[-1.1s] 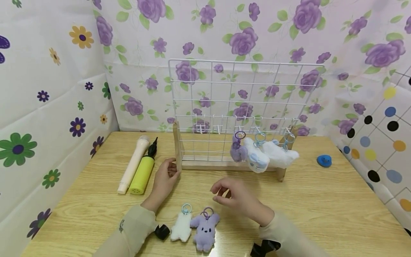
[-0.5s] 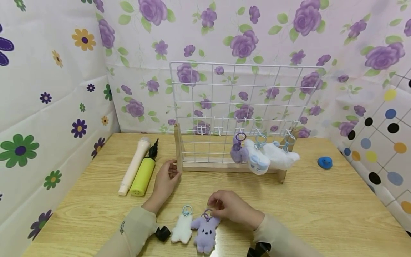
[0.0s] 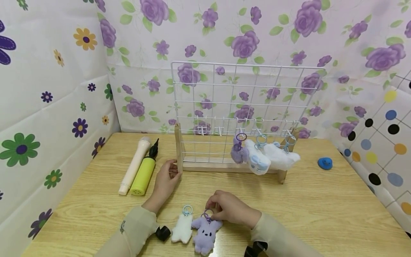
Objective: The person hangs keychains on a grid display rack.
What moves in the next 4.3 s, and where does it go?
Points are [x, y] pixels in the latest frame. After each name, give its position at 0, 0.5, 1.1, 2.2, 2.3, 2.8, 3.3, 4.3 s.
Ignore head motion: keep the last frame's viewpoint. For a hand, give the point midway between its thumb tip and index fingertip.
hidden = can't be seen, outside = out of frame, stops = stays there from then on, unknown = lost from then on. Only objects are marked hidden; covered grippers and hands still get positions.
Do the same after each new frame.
purple plush bunny keychain: [206, 233] [206, 233] [206, 234] [209, 231] [210, 229] [217, 217] [221, 196] [218, 158]
right hand: [206, 212] [207, 211] [210, 211] [216, 205] [216, 203] [218, 193] [219, 177] [219, 139]

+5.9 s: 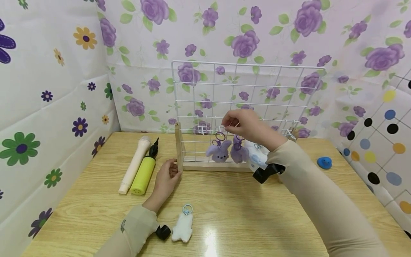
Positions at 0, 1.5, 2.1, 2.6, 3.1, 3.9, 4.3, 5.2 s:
right hand: [221, 128] [212, 170] [200, 187] [193, 195] [188, 203] [186, 206] stops

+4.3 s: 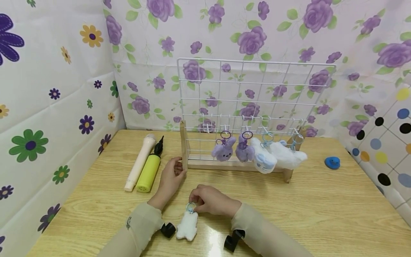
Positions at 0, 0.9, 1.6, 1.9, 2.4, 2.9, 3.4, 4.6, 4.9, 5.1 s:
small white plush keychain: [188, 225] [188, 225] [188, 225] [188, 225] [189, 226] [194, 219] [204, 198] [204, 162] [205, 155] [204, 153]
right hand: [190, 205] [190, 205] [194, 201] [196, 200] [198, 199] [200, 194] [203, 180] [206, 140] [206, 135] [206, 133]

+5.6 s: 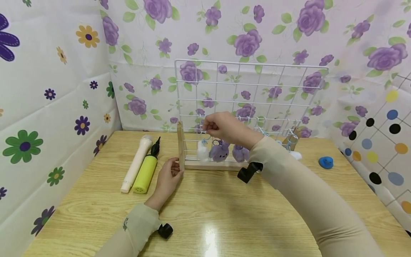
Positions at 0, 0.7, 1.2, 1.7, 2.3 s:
right hand: [204, 131] [203, 132] [204, 131] [204, 126] [217, 133]

